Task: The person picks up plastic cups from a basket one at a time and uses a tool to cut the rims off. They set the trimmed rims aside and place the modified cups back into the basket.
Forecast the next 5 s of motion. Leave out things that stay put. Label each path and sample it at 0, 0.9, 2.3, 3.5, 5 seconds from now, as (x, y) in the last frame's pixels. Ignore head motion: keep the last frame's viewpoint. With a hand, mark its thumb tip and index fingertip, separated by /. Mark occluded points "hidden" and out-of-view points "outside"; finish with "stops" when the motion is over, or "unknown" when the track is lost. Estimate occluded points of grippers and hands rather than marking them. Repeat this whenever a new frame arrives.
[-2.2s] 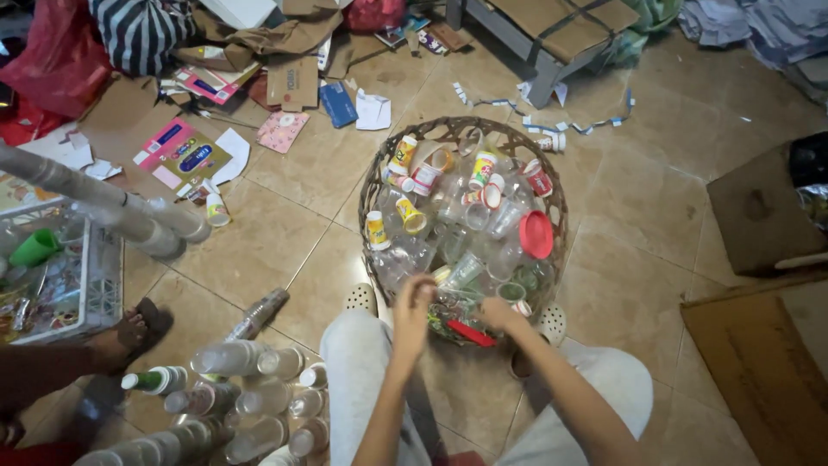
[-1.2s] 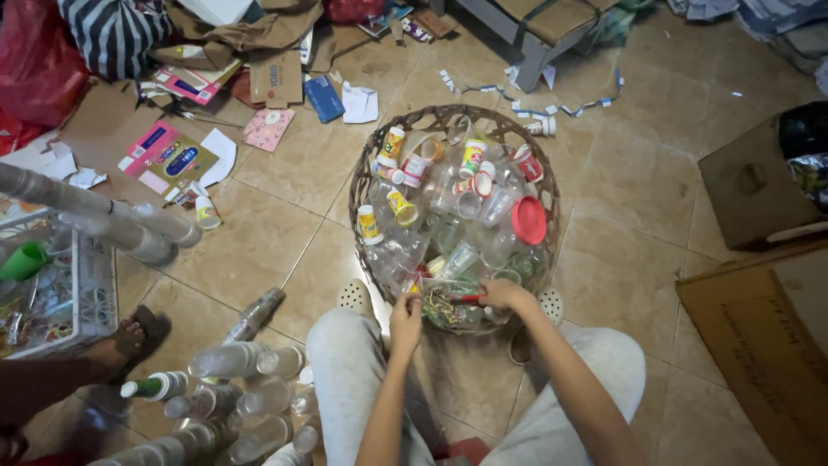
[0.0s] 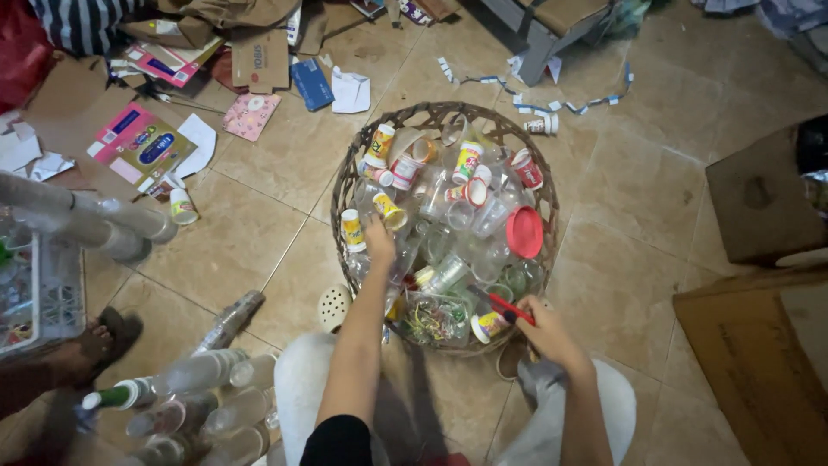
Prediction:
red-handled utility knife: (506, 307) (514, 298) (527, 272) (497, 281) (460, 313)
red and white printed plastic cup: (468, 193) (468, 193) (461, 277) (459, 302) (450, 315)
left hand: (391, 228)/(382, 219) (419, 219)/(413, 207) (448, 298)/(439, 281) (448, 340)/(445, 315) (457, 330)/(454, 310)
right hand: (518, 323)/(519, 310) (526, 314)/(525, 305) (504, 292)/(512, 279) (463, 308)/(485, 290) (443, 340)/(464, 314)

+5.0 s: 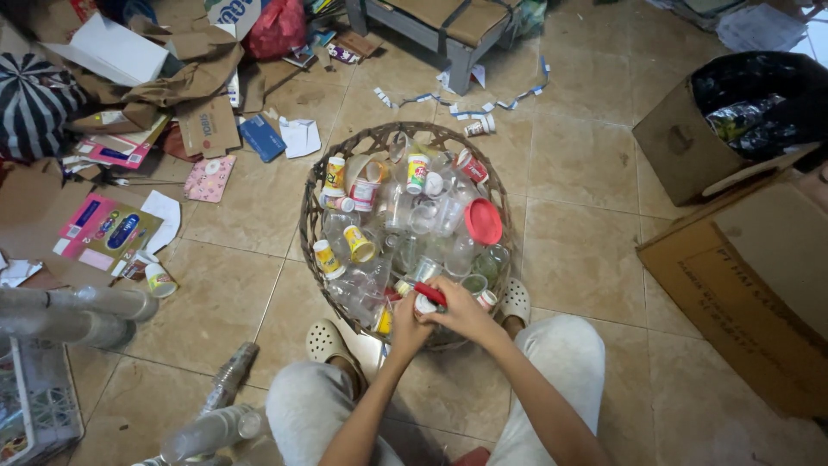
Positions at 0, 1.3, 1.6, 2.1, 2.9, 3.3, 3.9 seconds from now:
red-handled utility knife: (428, 293) (426, 295) (424, 294) (427, 292) (430, 293) (430, 293) (445, 286)

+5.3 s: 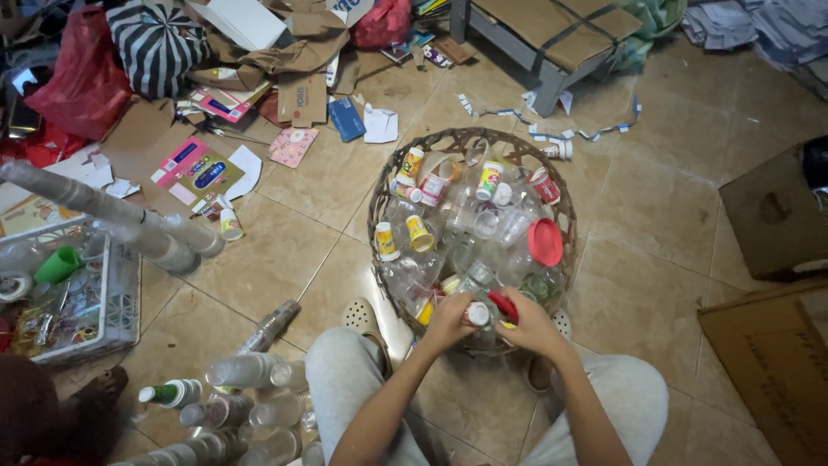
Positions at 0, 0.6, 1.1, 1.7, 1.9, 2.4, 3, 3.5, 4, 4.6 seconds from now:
red-handled utility knife: (501, 304) (498, 308) (524, 298) (513, 303) (493, 311) (537, 287) (517, 348) (503, 332) (502, 325) (503, 334)
red and white printed plastic cup: (476, 315) (480, 316) (467, 304) (476, 313) (476, 311) (453, 277) (472, 270) (460, 282) (455, 291) (460, 294)
left hand: (478, 329)/(477, 305) (476, 330)/(475, 305) (467, 316)/(468, 289) (472, 329)/(474, 303) (472, 330)/(476, 301) (449, 262)/(451, 264) (464, 256)/(471, 246) (455, 270)/(455, 260) (450, 279)/(442, 268) (447, 274)/(444, 275)
right hand: (493, 329)/(498, 302) (491, 331)/(498, 308) (502, 317)/(510, 295) (493, 322)/(503, 304) (485, 334)/(491, 311) (532, 302)/(526, 287) (512, 358)/(506, 330) (507, 349)/(502, 325) (506, 344)/(500, 319) (495, 345)/(495, 308)

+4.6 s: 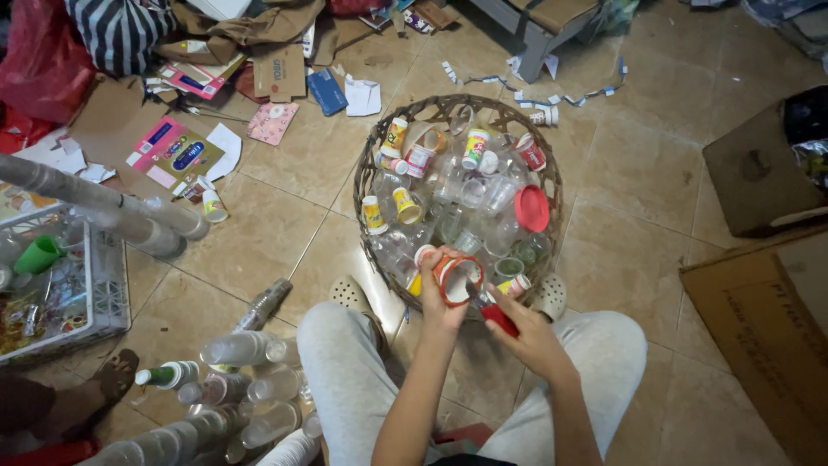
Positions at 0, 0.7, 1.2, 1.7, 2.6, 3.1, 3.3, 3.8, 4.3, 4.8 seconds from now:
red-handled utility knife: (494, 313) (486, 323) (483, 315) (475, 309) (478, 311) (486, 297) (485, 322) (495, 320) (485, 319) (487, 319)
red and white printed plastic cup: (450, 274) (444, 286) (452, 284) (448, 281) (425, 277) (427, 277) (428, 269) (429, 273) (432, 267) (424, 283)
left hand: (437, 255)/(433, 256) (429, 259)/(434, 261) (435, 262)/(434, 266) (431, 264)/(437, 263) (406, 258)/(424, 252) (407, 258)/(419, 260) (404, 261)/(420, 255) (413, 249)/(424, 242) (418, 255)/(425, 237) (417, 275)/(412, 256)
right hand: (487, 325)/(486, 288) (475, 328)/(469, 298) (477, 319)/(473, 296) (476, 315)/(474, 295) (464, 306)/(464, 299) (469, 292)/(474, 295) (482, 289)/(479, 299) (494, 290)/(495, 273) (478, 326)/(469, 303) (475, 334)/(468, 310)

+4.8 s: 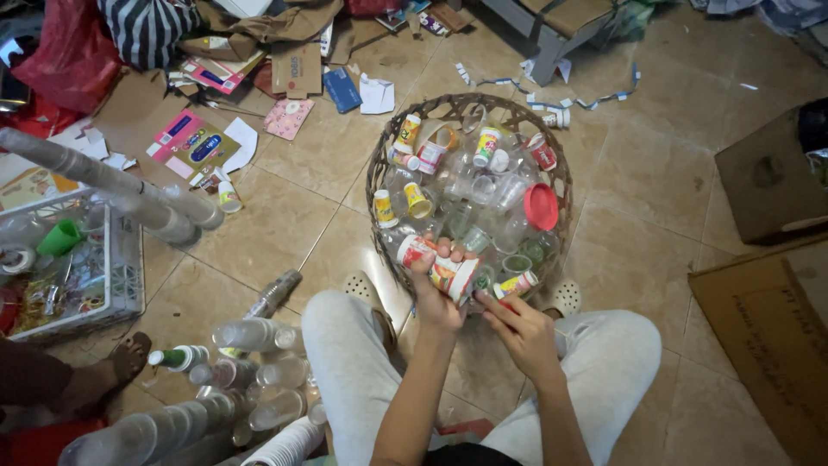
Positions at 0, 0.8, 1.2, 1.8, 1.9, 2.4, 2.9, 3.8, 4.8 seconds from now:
red-handled utility knife: (499, 306) (506, 314) (501, 297) (485, 288) (479, 289) (485, 280) (481, 318) (474, 304) (501, 299)
red and white printed plastic cup: (437, 267) (449, 286) (448, 285) (406, 276) (405, 274) (407, 279) (441, 271) (440, 283) (447, 286)
left hand: (431, 258)/(426, 240) (423, 252)/(440, 256) (432, 259)/(441, 266) (379, 261)/(391, 262) (376, 261)/(392, 259) (379, 265)/(397, 255) (413, 252)/(426, 248) (429, 265)/(432, 260) (438, 260)/(445, 265)
right hand: (486, 321)/(480, 297) (479, 315)/(481, 299) (483, 305)/(478, 291) (478, 291)/(475, 280) (475, 292)/(474, 283) (466, 278)/(477, 280) (467, 325)/(466, 303) (475, 312)/(470, 293) (481, 306)/(476, 292)

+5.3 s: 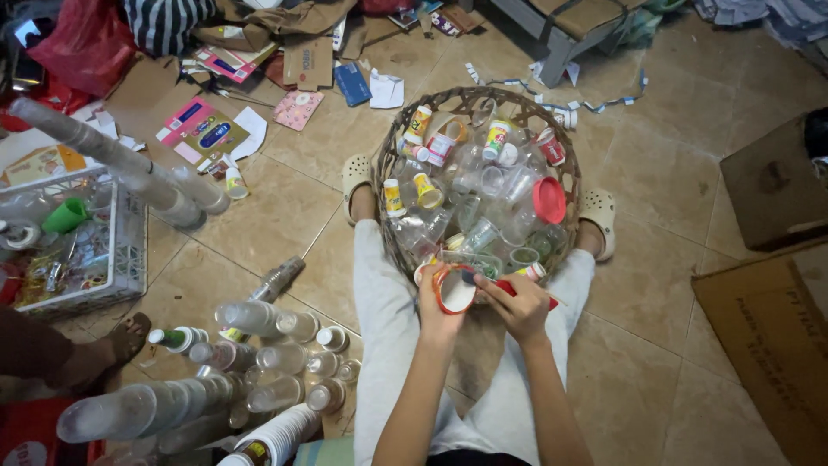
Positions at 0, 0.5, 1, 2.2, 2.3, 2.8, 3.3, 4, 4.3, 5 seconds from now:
red-handled utility knife: (503, 286) (491, 307) (515, 282) (498, 292) (502, 297) (489, 315) (497, 322) (502, 322) (498, 320) (498, 314)
red and white printed plastic cup: (449, 286) (434, 296) (401, 286) (440, 255) (442, 249) (434, 261) (432, 273) (433, 280) (431, 282) (442, 284)
left hand: (441, 266)/(441, 267) (436, 275)/(433, 277) (398, 268)/(390, 272) (438, 239)/(448, 235) (440, 235)/(447, 229) (427, 247)/(424, 231) (426, 260)/(414, 239) (429, 269)/(413, 252) (427, 271)/(412, 256) (429, 268)/(422, 262)
right hand: (482, 291)/(481, 281) (469, 304)/(469, 294) (510, 280)/(506, 268) (487, 263)/(495, 249) (502, 262)/(503, 244) (489, 316)/(479, 303) (475, 322)/(481, 318) (479, 320)/(489, 322) (475, 317)/(484, 318) (479, 315)/(484, 308)

